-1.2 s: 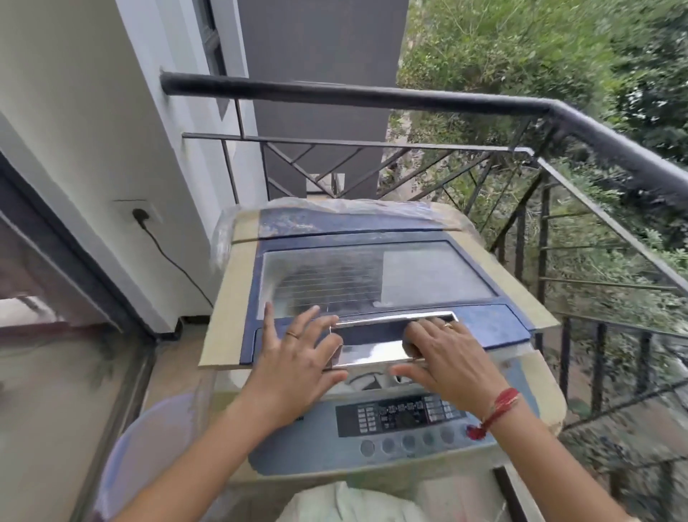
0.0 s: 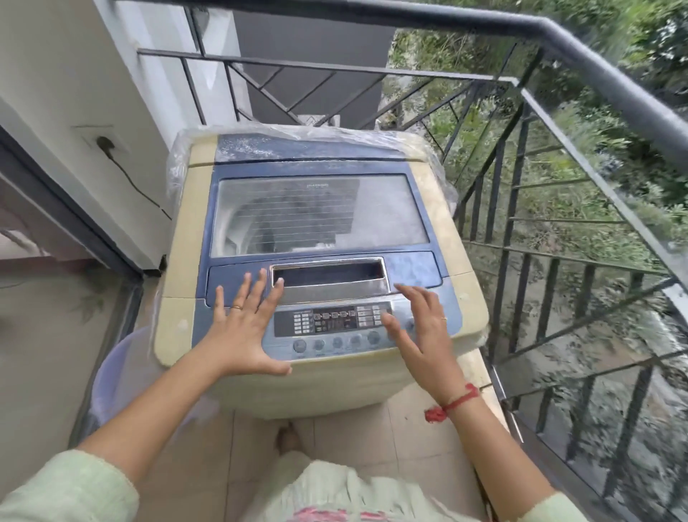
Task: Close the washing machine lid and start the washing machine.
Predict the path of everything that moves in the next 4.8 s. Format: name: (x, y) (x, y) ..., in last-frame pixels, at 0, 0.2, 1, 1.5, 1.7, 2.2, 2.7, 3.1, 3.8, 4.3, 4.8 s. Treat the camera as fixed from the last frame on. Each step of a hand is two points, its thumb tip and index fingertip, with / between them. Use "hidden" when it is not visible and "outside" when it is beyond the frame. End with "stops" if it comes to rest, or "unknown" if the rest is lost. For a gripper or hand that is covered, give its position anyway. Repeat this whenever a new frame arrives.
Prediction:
right hand: (389, 317)/(397, 288) (434, 354)/(444, 316) (449, 359)/(429, 314) (448, 349)/(424, 310) (394, 363)/(381, 341) (311, 400)/(297, 340) (330, 381)/(298, 333) (324, 396)/(303, 339) (413, 380)/(393, 325) (427, 377)/(429, 317) (420, 368)/(415, 312)

